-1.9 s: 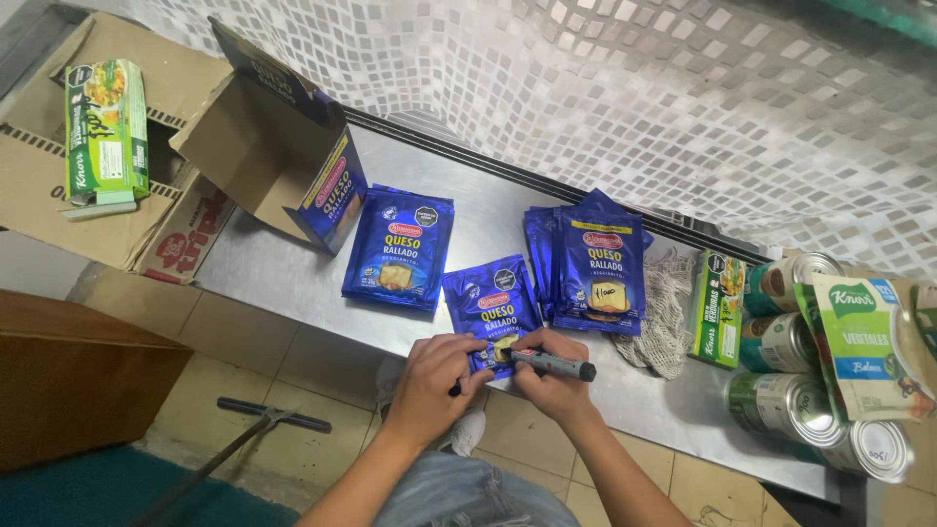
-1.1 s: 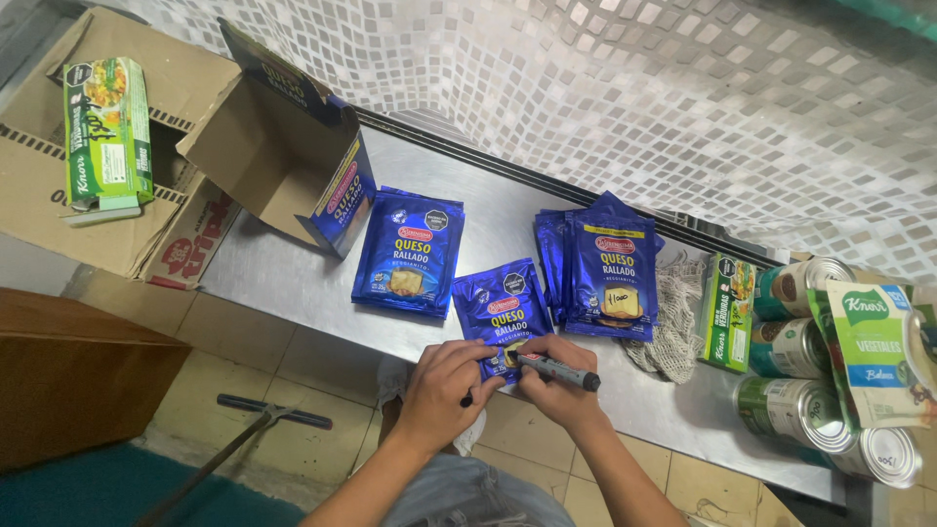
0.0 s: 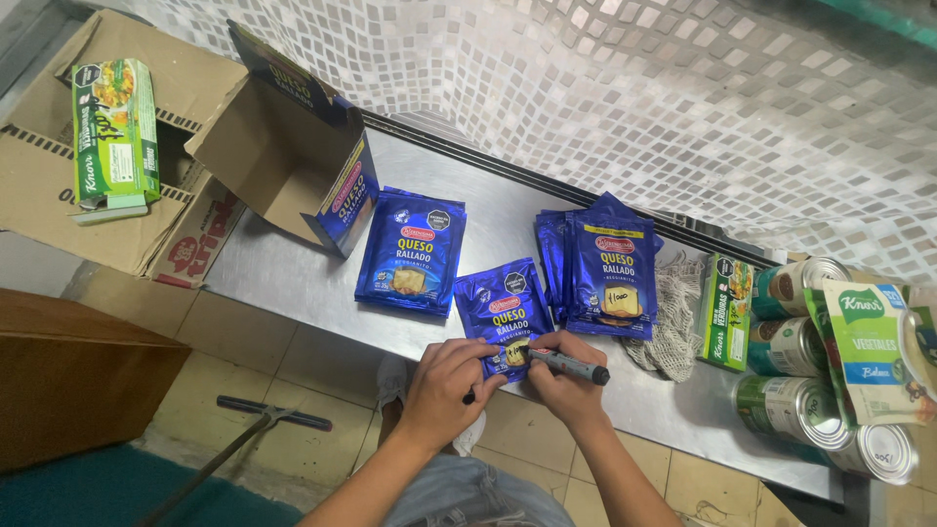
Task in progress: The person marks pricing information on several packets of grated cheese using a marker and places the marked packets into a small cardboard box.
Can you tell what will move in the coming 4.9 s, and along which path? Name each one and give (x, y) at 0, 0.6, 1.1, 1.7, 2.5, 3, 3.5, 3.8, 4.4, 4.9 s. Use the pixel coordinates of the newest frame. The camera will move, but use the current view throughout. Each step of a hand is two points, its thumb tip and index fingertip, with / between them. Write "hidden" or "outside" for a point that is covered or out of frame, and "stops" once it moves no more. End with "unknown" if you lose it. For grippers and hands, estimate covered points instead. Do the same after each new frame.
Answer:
grey marker pen: (567, 365) (618, 389) (726, 476) (741, 469) (716, 461) (614, 394) (568, 351) stops
black marker cap: (468, 395) (455, 416) (421, 365) (383, 309) (448, 318) (485, 368) stops
blue grated cheese packet: (507, 316) (504, 344) (627, 257) (612, 255) stops
blue grated cheese packet: (414, 250) (414, 250) (414, 250) (416, 241) (461, 235) (511, 314) (506, 308) stops
left hand: (508, 388)/(475, 403) (467, 399)/(467, 411) (616, 299)/(607, 317) (394, 313)/(406, 303) (468, 289)/(468, 302) (518, 364)/(488, 381) (514, 371)/(485, 380) stops
right hand: (544, 368)/(537, 358) (584, 388)/(585, 379) (689, 468)/(682, 450) (706, 458)/(701, 439) (682, 452)/(680, 433) (575, 390)/(579, 369) (536, 354)/(535, 345) stops

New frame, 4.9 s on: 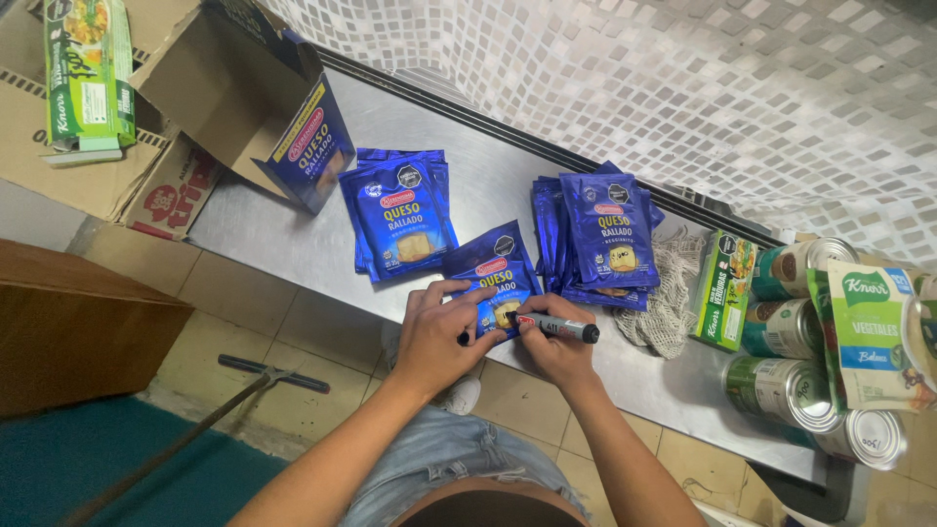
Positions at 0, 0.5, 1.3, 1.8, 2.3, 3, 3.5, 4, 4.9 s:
grey marker pen: (553, 325) (558, 324) (547, 331) (550, 332) (629, 390) (729, 474) (724, 446) (720, 416) (575, 360)
black marker cap: (464, 338) (464, 338) (464, 338) (462, 336) (447, 385) (426, 307) (411, 251) (430, 284) (464, 345)
blue grated cheese packet: (498, 278) (498, 278) (498, 278) (498, 278) (494, 334) (628, 221) stops
blue grated cheese packet: (403, 217) (403, 217) (403, 217) (403, 217) (403, 217) (403, 217) (410, 204) (406, 191) (490, 287)
left hand: (501, 343)/(471, 348) (500, 340)/(470, 347) (498, 341)/(468, 348) (500, 342)/(466, 347) (455, 372)/(464, 376) (564, 252)/(582, 256) (442, 277)/(414, 273) (407, 256)/(401, 263) (505, 349)/(468, 355)
right hand: (521, 328)/(521, 320) (528, 326)/(527, 316) (514, 335)/(512, 325) (516, 339)/(517, 332) (596, 388)/(592, 380) (694, 464)/(690, 447) unknown

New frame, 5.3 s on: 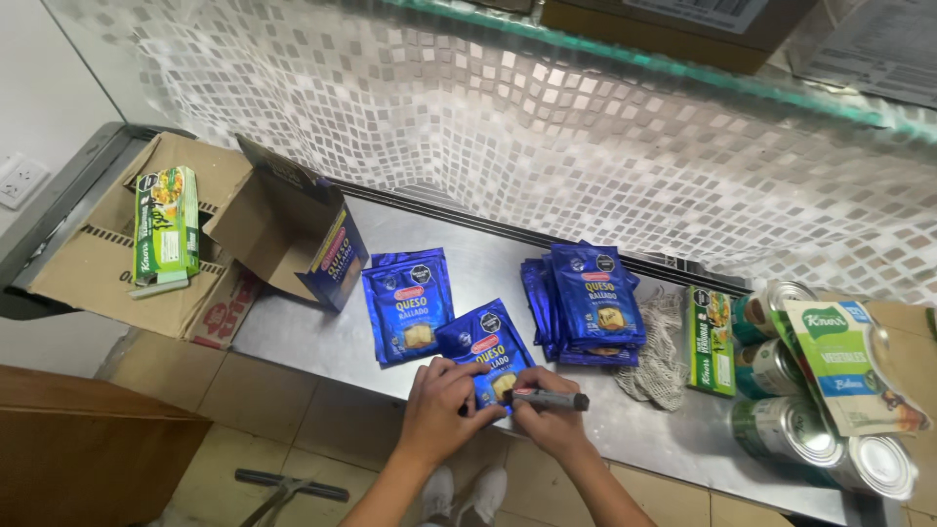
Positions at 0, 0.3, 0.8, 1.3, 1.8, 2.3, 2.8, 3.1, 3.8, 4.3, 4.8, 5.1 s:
grey marker pen: (548, 398) (548, 397) (542, 400) (544, 400) (547, 399) (561, 395) (555, 475) (681, 451) (711, 347) (564, 388) (542, 391) (540, 395)
blue grated cheese packet: (489, 356) (490, 354) (490, 354) (490, 354) (490, 354) (490, 354) (491, 402) (611, 333) (595, 288) stops
blue grated cheese packet: (411, 309) (411, 309) (411, 309) (411, 309) (411, 309) (411, 309) (411, 309) (411, 309) (431, 312) (498, 353) stops
left hand: (505, 420)/(464, 423) (502, 417)/(466, 419) (502, 409)/(465, 415) (502, 411)/(464, 415) (502, 410)/(465, 417) (504, 422)/(461, 419) (467, 441)/(450, 452) (469, 395)/(436, 406) (432, 367)/(434, 347) (487, 419)/(479, 415) (486, 417)/(458, 425) (487, 416)/(458, 423)
right hand: (523, 406)/(519, 399) (518, 404)/(516, 396) (515, 405)/(511, 397) (513, 402)/(514, 394) (519, 402)/(517, 395) (531, 400)/(529, 394) (501, 472)/(522, 429) (630, 403)/(674, 404) (689, 327)/(687, 312) (535, 404)/(531, 391) (516, 401)/(510, 390) (518, 405)/(508, 395)

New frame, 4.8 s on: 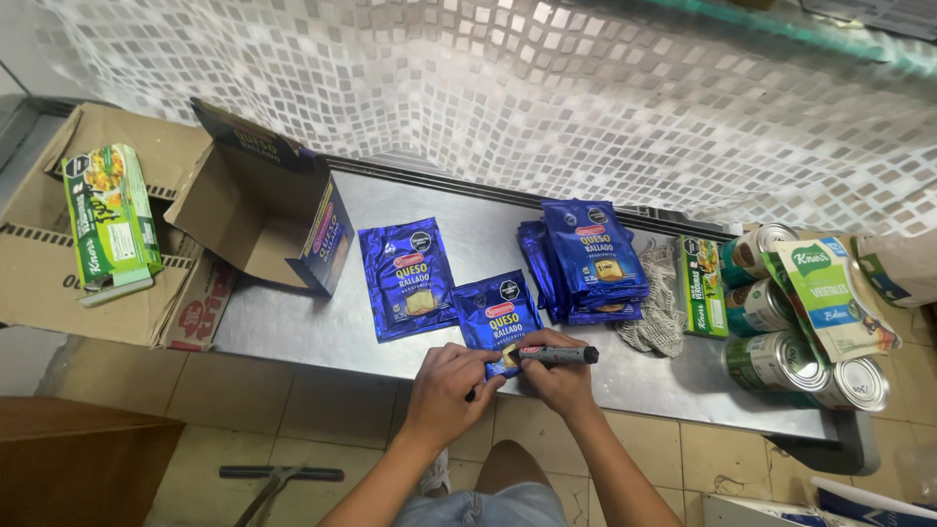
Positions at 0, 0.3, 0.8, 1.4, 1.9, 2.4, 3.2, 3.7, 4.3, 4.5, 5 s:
grey marker pen: (553, 354) (551, 359) (553, 355) (558, 352) (571, 351) (647, 391) (735, 426) (670, 386) (532, 358) (514, 342) (489, 325)
black marker cap: (470, 394) (471, 395) (470, 398) (468, 397) (467, 399) (457, 417) (552, 311) (404, 354) (403, 345) (398, 347) (408, 337)
blue grated cheese packet: (501, 322) (501, 322) (501, 322) (501, 322) (501, 322) (505, 357) (603, 246) stops
blue grated cheese packet: (408, 277) (408, 277) (408, 277) (408, 277) (408, 277) (408, 277) (408, 277) (411, 272) (445, 274) (441, 277) (434, 273)
left hand: (503, 387)/(476, 399) (503, 387)/(476, 397) (501, 389)/(474, 400) (501, 390)/(474, 401) (502, 397)/(471, 401) (496, 399)/(463, 423) (598, 324)/(561, 323) (430, 345)/(409, 363) (439, 347)/(410, 354) (436, 342)/(409, 350) (439, 333)/(408, 347)
right hand: (528, 367)/(520, 358) (530, 371)/(519, 362) (531, 367)/(521, 358) (536, 363)/(526, 356) (544, 360)/(537, 352) (615, 395)/(610, 383) (694, 426)/(687, 410) (626, 394)/(629, 388) (492, 350)/(498, 342) (476, 340)/(481, 325) (457, 324)/(463, 315)

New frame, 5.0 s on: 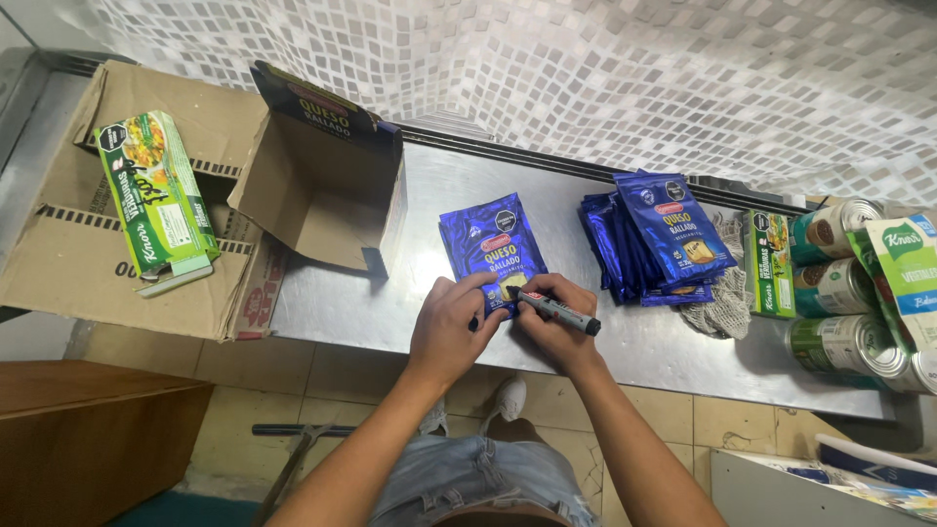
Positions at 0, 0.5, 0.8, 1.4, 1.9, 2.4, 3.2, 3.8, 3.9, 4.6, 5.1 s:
grey marker pen: (556, 310) (559, 311) (560, 309) (567, 308) (611, 339) (758, 439) (831, 466) (685, 388) (632, 364) (561, 323) (564, 323)
black marker cap: (473, 324) (473, 324) (473, 324) (472, 324) (483, 326) (492, 273) (669, 296) (457, 342) hidden hidden hidden
blue grated cheese packet: (496, 253) (496, 253) (496, 253) (496, 253) (503, 262) (518, 233) (695, 214) stops
blue grated cheese packet: hidden hidden hidden hidden hidden (536, 283) (536, 283) (510, 265) (507, 267) (496, 270) (496, 270)
left hand: (505, 320)/(475, 334) (501, 319)/(475, 334) (502, 319)/(474, 336) (502, 320)/(475, 336) (502, 328)/(480, 332) (524, 257)/(510, 286) (711, 314)/(675, 314) (453, 350)/(482, 334) (459, 368)/(490, 341) (469, 376)/(514, 322) (470, 376)/(512, 322)
right hand: (521, 309)/(528, 300) (521, 307)/(528, 301) (526, 307)/(533, 301) (533, 303)/(539, 298) (583, 331)/(588, 325) (719, 425)/(722, 419) (794, 450)/(785, 444) (648, 385)/(641, 371) (600, 370)/(592, 358) (532, 322)/(536, 315) (535, 322)/(537, 316)

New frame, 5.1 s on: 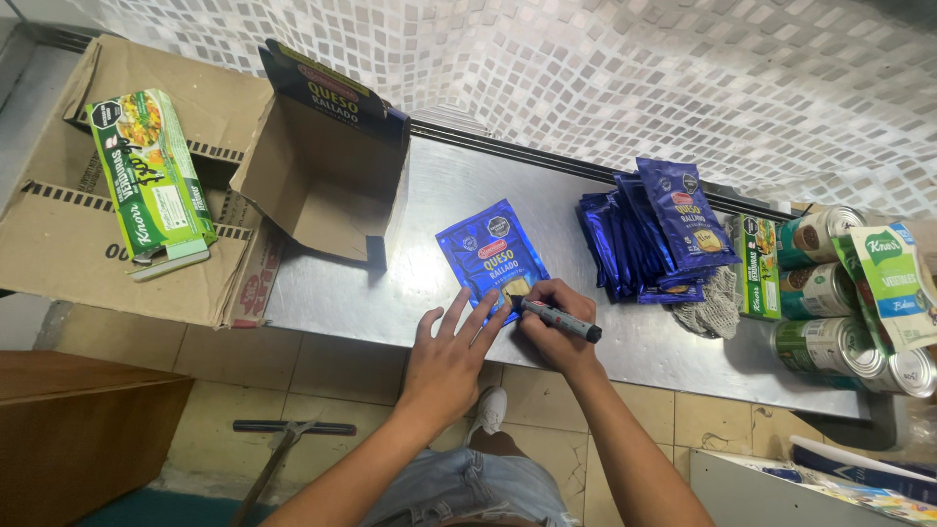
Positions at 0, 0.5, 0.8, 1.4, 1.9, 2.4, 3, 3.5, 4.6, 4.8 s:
grey marker pen: (559, 318) (562, 313) (562, 313) (587, 325) (616, 385) (673, 392) (567, 253) (443, 93) (550, 129) (529, 87)
black marker cap: hidden hidden hidden (469, 366) (533, 373) (605, 388) (326, 336) (190, 112) hidden hidden
small blue cardboard cheese box: (326, 158) (326, 158) (326, 158) (326, 158) (326, 158) (326, 158) (326, 158) (362, 201) (449, 257) (470, 256)
left hand: (464, 368)/(509, 315) (464, 370)/(509, 315) (465, 370)/(510, 315) (477, 359)/(499, 328) (540, 389)/(547, 336) (620, 407)/(624, 351) (365, 309)/(371, 297) (272, 116)/(269, 85) (358, 154)/(375, 143) (360, 173)/(373, 142)
right hand: (530, 315)/(533, 310) (533, 313)/(536, 307) (537, 312)/(539, 306) (558, 320)/(564, 307) (584, 363)/(558, 384) (633, 373)/(624, 398) (516, 252)/(521, 232) (365, 107)/(394, 86) (480, 140)/(498, 118) (445, 126)/(443, 89)

